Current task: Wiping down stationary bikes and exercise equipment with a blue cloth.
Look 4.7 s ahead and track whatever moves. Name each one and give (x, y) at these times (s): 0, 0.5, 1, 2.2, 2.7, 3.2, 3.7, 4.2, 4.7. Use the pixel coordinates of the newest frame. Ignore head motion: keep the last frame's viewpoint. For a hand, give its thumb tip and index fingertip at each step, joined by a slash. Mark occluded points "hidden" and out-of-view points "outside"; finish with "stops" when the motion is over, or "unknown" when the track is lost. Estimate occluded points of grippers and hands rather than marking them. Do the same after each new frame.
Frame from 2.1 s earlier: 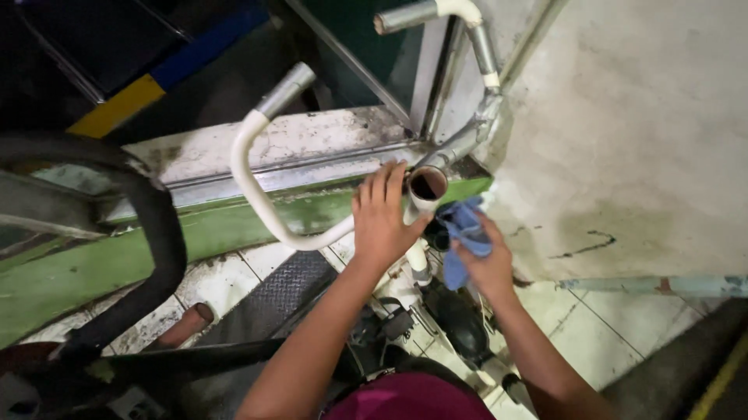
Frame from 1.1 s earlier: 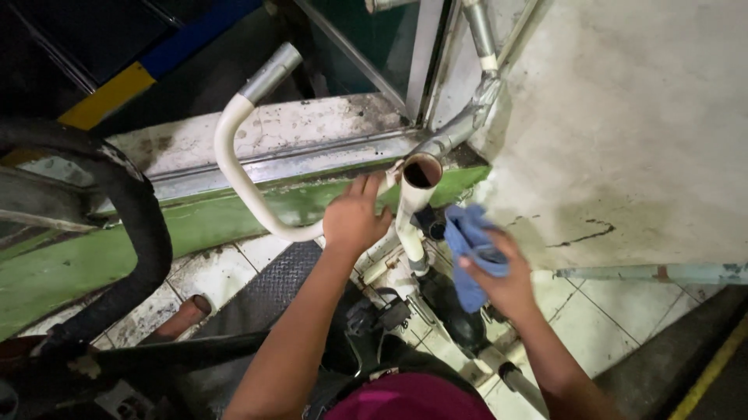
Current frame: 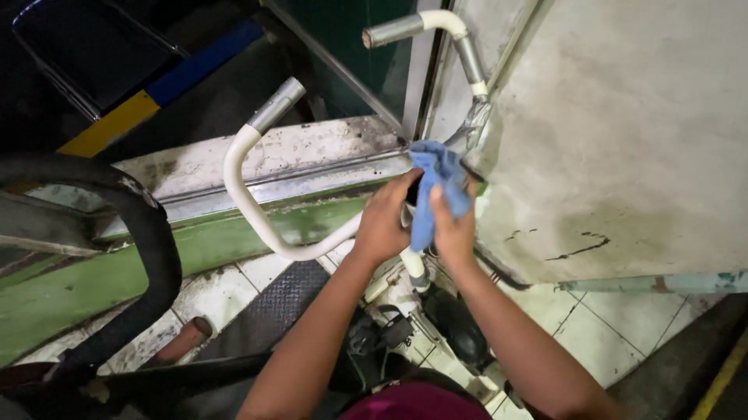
blue cloth: (437, 187) (477, 216) (391, 0) (466, 130) (462, 56) (502, 98) (453, 83) (416, 28) (413, 15)
left hand: (424, 220)/(418, 172) (402, 212)/(405, 146) (391, 56)/(382, 18) (431, 48)/(423, 7) (428, 39)/(444, 0) (435, 34)/(437, 5) (421, 23)/(429, 0) (422, 50)/(415, 26) (398, 77)/(397, 55)
right hand: (430, 200)/(452, 174) (482, 220)/(483, 205) (392, 33)/outside (478, 167)/(471, 131) (464, 91)/(463, 55) (496, 125)/(530, 88) (453, 138)/(452, 90) (424, 70)/(431, 29) (426, 59)/(429, 10)

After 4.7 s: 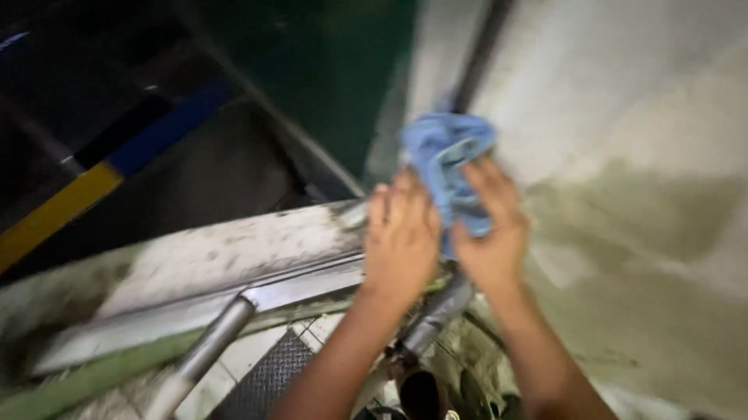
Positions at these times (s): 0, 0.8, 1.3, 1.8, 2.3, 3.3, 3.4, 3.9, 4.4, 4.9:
blue cloth: (448, 167) (177, 338) (201, 350) outside outside (449, 406) (451, 412) (468, 413) (497, 416) (523, 399)
left hand: (424, 228)/(423, 201) (222, 348)/(235, 329) (202, 370)/(181, 342) outside/(240, 407) outside outside/(434, 384) outside/(432, 389) outside/(429, 400) outside/(493, 419) outside
right hand: (463, 217)/(471, 168) (201, 377)/(181, 336) (202, 381)/(206, 350) outside outside outside outside outside outside outside/(520, 418)

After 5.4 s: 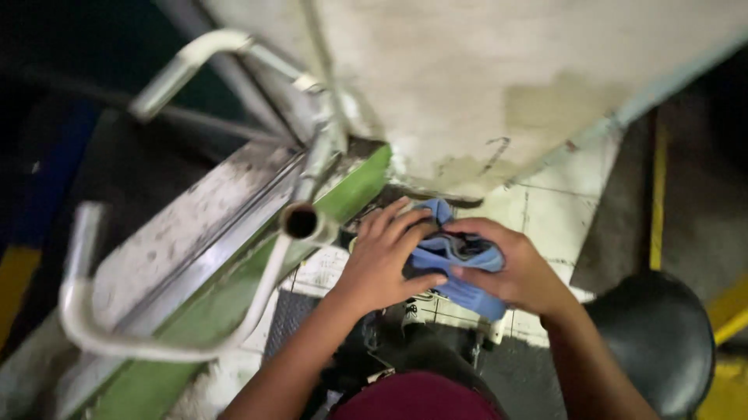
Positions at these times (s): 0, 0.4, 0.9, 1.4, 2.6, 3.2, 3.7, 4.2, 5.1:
blue cloth: (456, 259) (598, 312) (696, 330) (713, 324) (620, 310) (548, 291) (372, 363) outside outside
left hand: (443, 275)/(431, 221) (567, 289)/(580, 259) (628, 327)/(663, 298) (647, 303)/(692, 282) (553, 301)/(585, 280) (503, 304)/(516, 274) (457, 413)/(448, 385) outside outside
right hand: (457, 273)/(450, 228) (595, 306)/(620, 277) (642, 333)/(686, 314) (673, 321)/(702, 295) (591, 317)/(599, 286) (533, 303)/(532, 278) (417, 374)/(398, 349) outside outside

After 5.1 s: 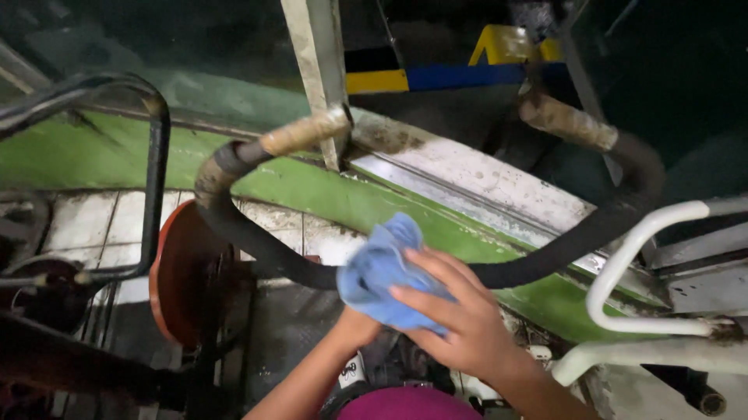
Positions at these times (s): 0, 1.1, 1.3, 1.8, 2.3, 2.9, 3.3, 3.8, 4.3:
blue cloth: (392, 275) (490, 280) (463, 238) (587, 172) (624, 124) (579, 115) (632, 219) (424, 272) (284, 246)
left hand: (405, 290)/(407, 252) (413, 260)/(416, 248) (458, 263)/(447, 239) (538, 275)/(524, 232) (542, 149)/(540, 84) (543, 171)/(544, 84) (508, 223)/(499, 152) (412, 235)/(405, 198) (240, 192)/(234, 158)
right hand: (402, 321)/(392, 284) (488, 306)/(509, 282) (471, 285)/(473, 259) (596, 222)/(621, 185) (650, 169)/(658, 123) (599, 161)/(592, 142) (652, 243)/(644, 218) (467, 307)/(449, 293) (308, 280)/(291, 254)

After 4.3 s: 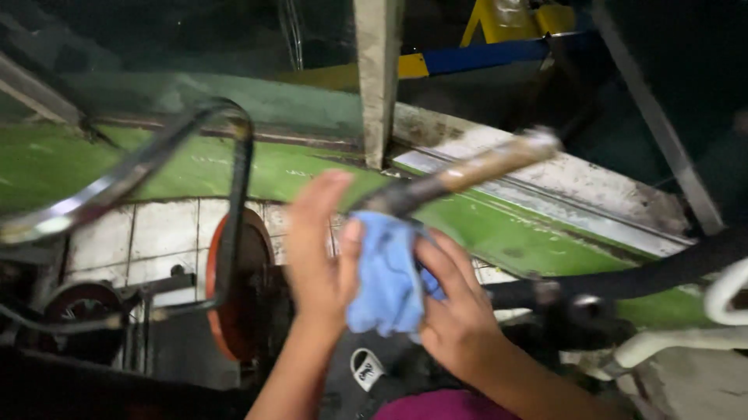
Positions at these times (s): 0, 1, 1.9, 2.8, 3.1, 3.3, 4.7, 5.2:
blue cloth: (387, 274) (442, 232) (477, 171) (353, 276) (385, 296) (349, 215) (317, 196) (214, 319)
left hand: (356, 220)/(343, 180) (342, 220)/(380, 203) (329, 211)/(365, 201) (288, 227)/(351, 210) (295, 224)/(367, 198) (295, 212)/(354, 198) (269, 209)/(319, 194) (201, 355)/(208, 264)
right hand: (416, 311)/(400, 284) (457, 284)/(457, 266) (472, 216)/(474, 200) (379, 329)/(361, 305) (414, 350)/(401, 326) (383, 260)/(366, 230) (344, 240)/(312, 208) (232, 346)/(221, 312)

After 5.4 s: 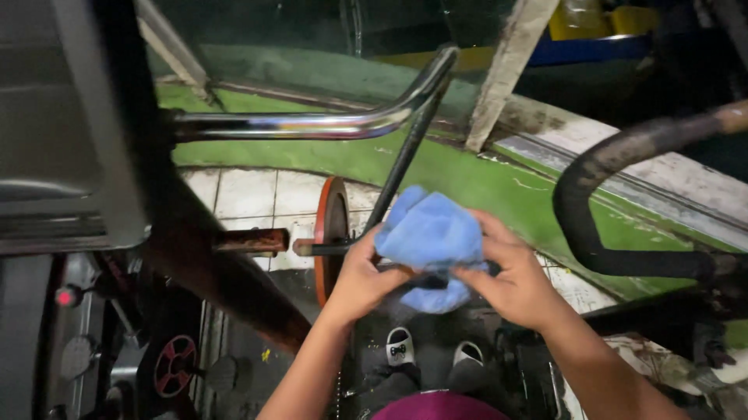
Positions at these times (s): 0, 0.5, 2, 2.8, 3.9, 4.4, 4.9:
blue cloth: (430, 243) (455, 291) (365, 321) (377, 383) (405, 254) (369, 309) (336, 388)
left hand: (414, 275)/(404, 228) (461, 319)/(437, 256) (357, 402)/(314, 351) (355, 396)/(294, 371) (404, 292)/(382, 254) outside/(344, 405) outside
right hand: (456, 272)/(448, 245) (480, 305)/(468, 290) (360, 355)/(356, 314) (386, 385)/(366, 365) (400, 267)/(404, 247) (373, 317)/(373, 300) (362, 388)/(339, 382)

